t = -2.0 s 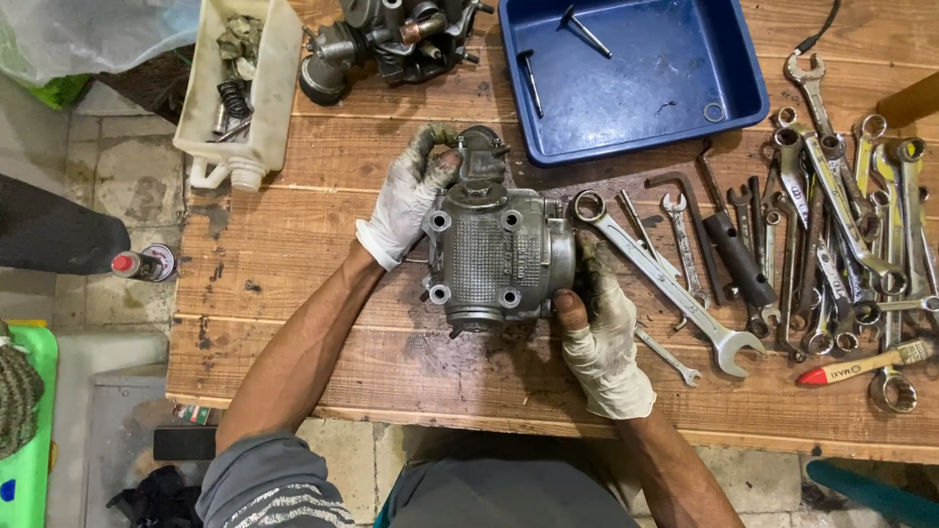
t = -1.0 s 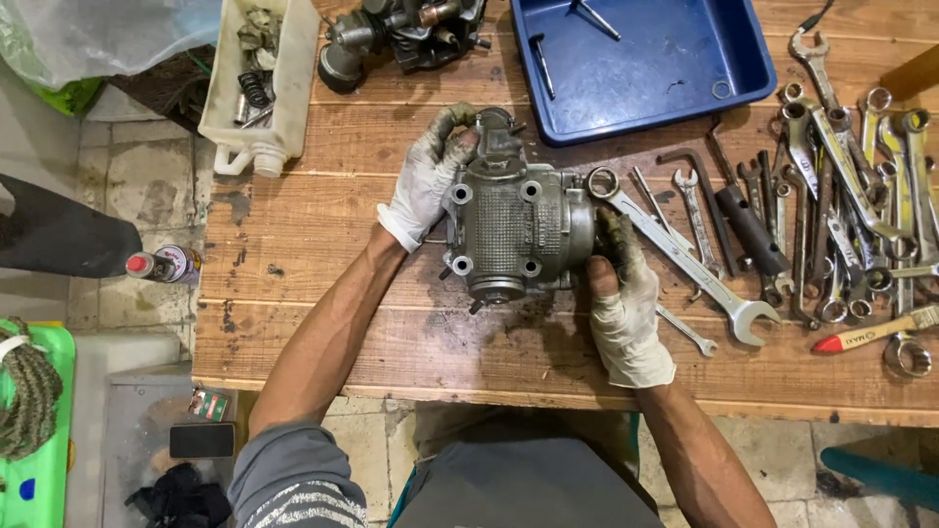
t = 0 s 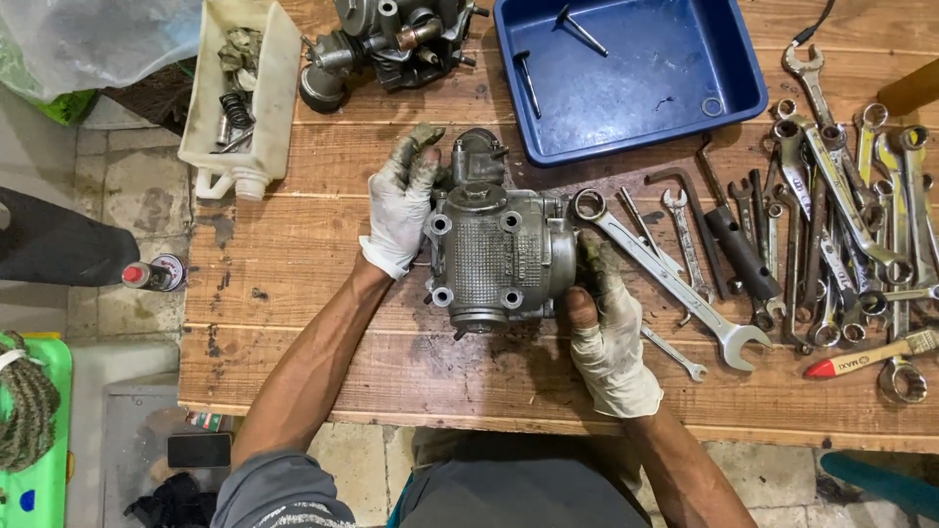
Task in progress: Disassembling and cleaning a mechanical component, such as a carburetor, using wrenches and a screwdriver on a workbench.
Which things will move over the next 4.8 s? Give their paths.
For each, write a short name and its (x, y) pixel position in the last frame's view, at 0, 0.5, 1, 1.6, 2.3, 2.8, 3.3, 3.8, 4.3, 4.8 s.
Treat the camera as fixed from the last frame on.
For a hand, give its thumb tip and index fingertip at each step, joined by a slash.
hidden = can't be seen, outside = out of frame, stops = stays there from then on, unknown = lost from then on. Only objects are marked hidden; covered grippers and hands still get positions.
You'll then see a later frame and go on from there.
silver cylinder head with copper pipe: (396, 37) (396, 37) (406, 16) (405, 5) outside outside (387, 1) (386, 5) outside (99, 332)
left hand: (436, 147)/(435, 125) (390, 123)/(390, 102) (429, 51)/outside (400, 77)/outside (405, 62)/outside (406, 79)/outside (399, 71)/outside (402, 67)/outside (393, 47)/outside (215, 413)/(94, 311)
right hand: (574, 286)/(584, 238) (572, 287)/(583, 240) (575, 292)/(587, 238) (572, 294)/(583, 237) (618, 207)/(633, 108) outside outside outside outside (33, 404)/(127, 108)

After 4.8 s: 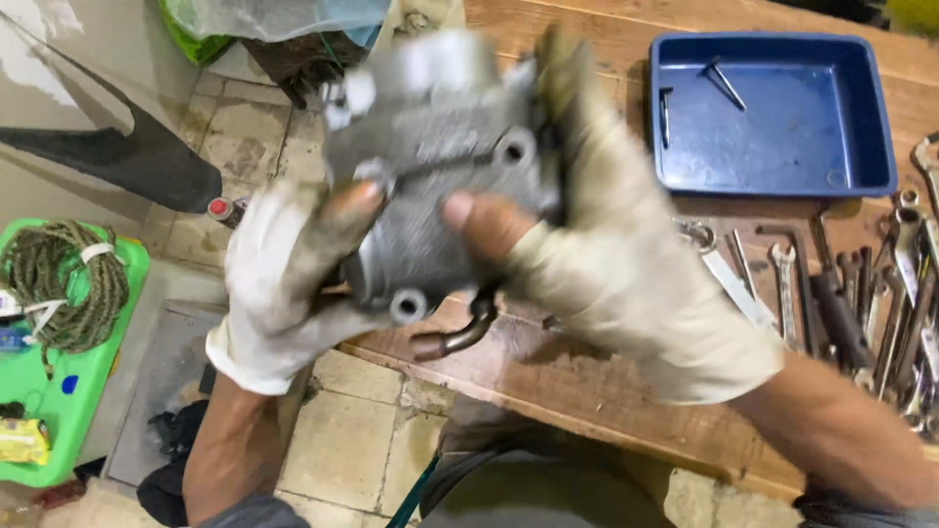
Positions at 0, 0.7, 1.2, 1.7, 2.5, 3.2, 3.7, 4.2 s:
silver cylinder head with copper pipe: (437, 183) (429, 292) stops
left hand: (407, 303)/(362, 184) (401, 348)/(384, 284) (401, 340)/(387, 283) (396, 341)/(387, 280) (384, 376)/(358, 263) (541, 251)/(519, 168) (623, 211)/(582, 190) (644, 237)/(574, 185)
right hand: (458, 203)/(514, 20) (447, 305)/(485, 237) (449, 298)/(475, 244) (454, 296)/(485, 232) (529, 387)/(565, 320) (717, 285)/(707, 245) (688, 269)/(698, 237) (669, 273)/(692, 233)

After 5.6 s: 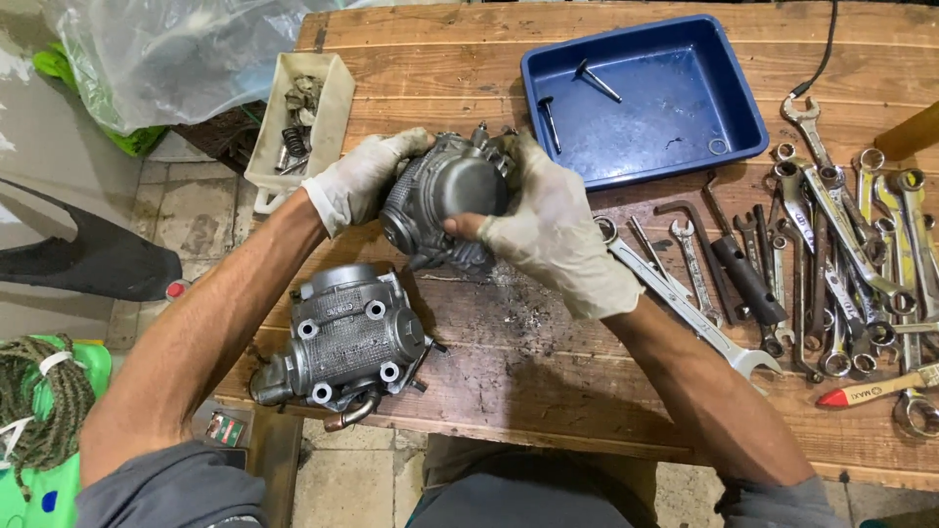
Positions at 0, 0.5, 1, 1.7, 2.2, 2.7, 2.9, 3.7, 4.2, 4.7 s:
dark grimy cylinder head: (448, 202) (424, 197) (409, 192) (404, 168) (432, 161) (436, 161) (424, 153) (411, 149) (415, 158) (418, 159)
engine valve with wider head: (597, 81) (597, 81) (597, 81) (597, 81) (597, 81) hidden hidden hidden (517, 159) (465, 188)
left hand: (439, 138)/(440, 146) (414, 124)/(422, 149) (366, 84)/(406, 111) (384, 103)/(400, 107) (392, 116)/(403, 79) (435, 169)/(419, 88) (417, 159)/(396, 87) (402, 135)/(390, 89) (418, 91)/(369, 67) (414, 89)/(358, 56)
right hand: (448, 222)/(494, 148) (428, 161)/(451, 135) (375, 149)/(419, 111) (419, 148)/(440, 80) (588, 125)/(582, 81) unknown

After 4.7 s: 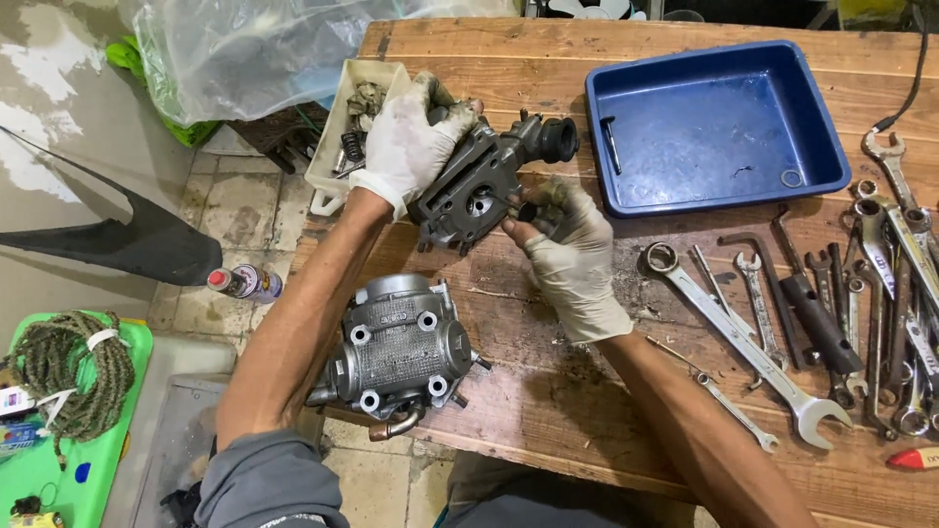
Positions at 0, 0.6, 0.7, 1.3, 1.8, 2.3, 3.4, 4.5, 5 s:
engine valve with wider head: (522, 210) (496, 214) (496, 213) (492, 216) (494, 213) (492, 214) (499, 219) (490, 208) (488, 197)
left hand: (478, 107)/(422, 71) (470, 107)/(439, 102) (469, 109)/(427, 77) (470, 109)/(427, 76) (468, 110)/(426, 78) (469, 111)/(425, 77) (467, 111)/(428, 74) (465, 113)/(423, 74) (466, 112)/(420, 74)
right hand: (505, 224)/(529, 199) (482, 226)/(502, 203) (483, 225)/(502, 202) (475, 227)/(497, 208) (479, 230)/(501, 212) (474, 228)/(498, 212) (489, 228)/(512, 219) (494, 211)/(512, 194) (481, 207)/(499, 196)

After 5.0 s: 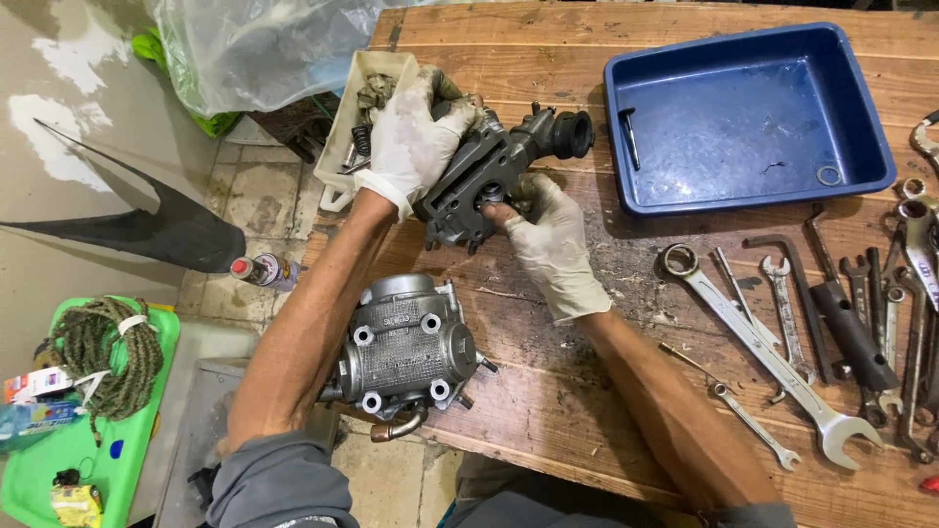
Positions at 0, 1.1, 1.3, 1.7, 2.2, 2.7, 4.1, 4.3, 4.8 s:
engine valve with narrower head: (631, 138) (631, 138) (631, 138) (621, 139) (610, 141) (457, 219) (454, 212) (451, 221) (454, 221)
left hand: (474, 106)/(428, 66) (470, 102)/(453, 107) (471, 102)/(457, 105) (470, 99)/(447, 89) (474, 99)/(433, 69) (471, 98)/(445, 86) (472, 98)/(434, 69) stops
right hand: (488, 207)/(506, 195) (642, 131)/(639, 92) (650, 124)/(636, 89) (636, 123)/(619, 109) (636, 137)/(626, 104) (493, 250)/(505, 223) (461, 226)/(479, 205) (460, 231)/(473, 215) (457, 234)/(472, 222)

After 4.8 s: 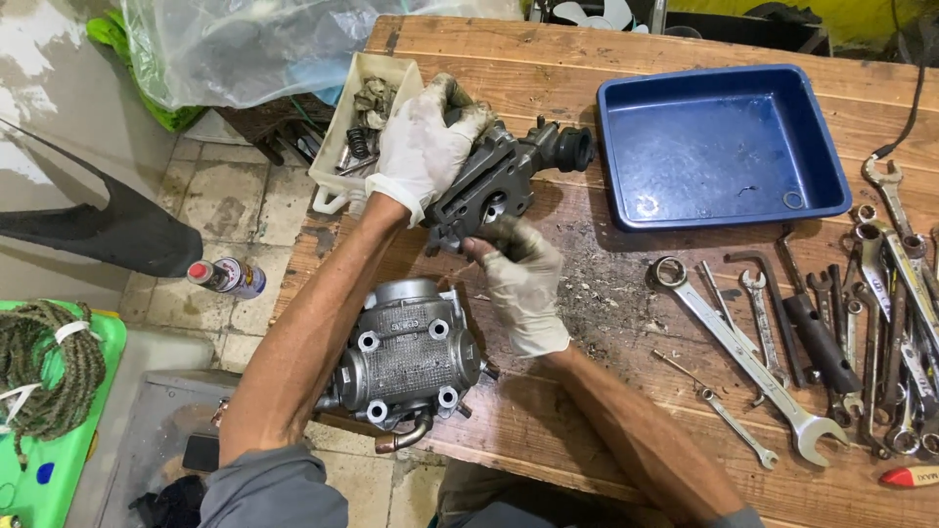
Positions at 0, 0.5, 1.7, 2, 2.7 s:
left hand: (486, 106)/(450, 80) (486, 108)/(445, 78) (484, 116)/(456, 85) (484, 116)/(453, 78) (485, 119)/(462, 111)
right hand: (468, 240)/(484, 228) (492, 236)/(498, 225) (514, 239)/(503, 232) (502, 236)/(502, 229) (522, 243)/(505, 208)

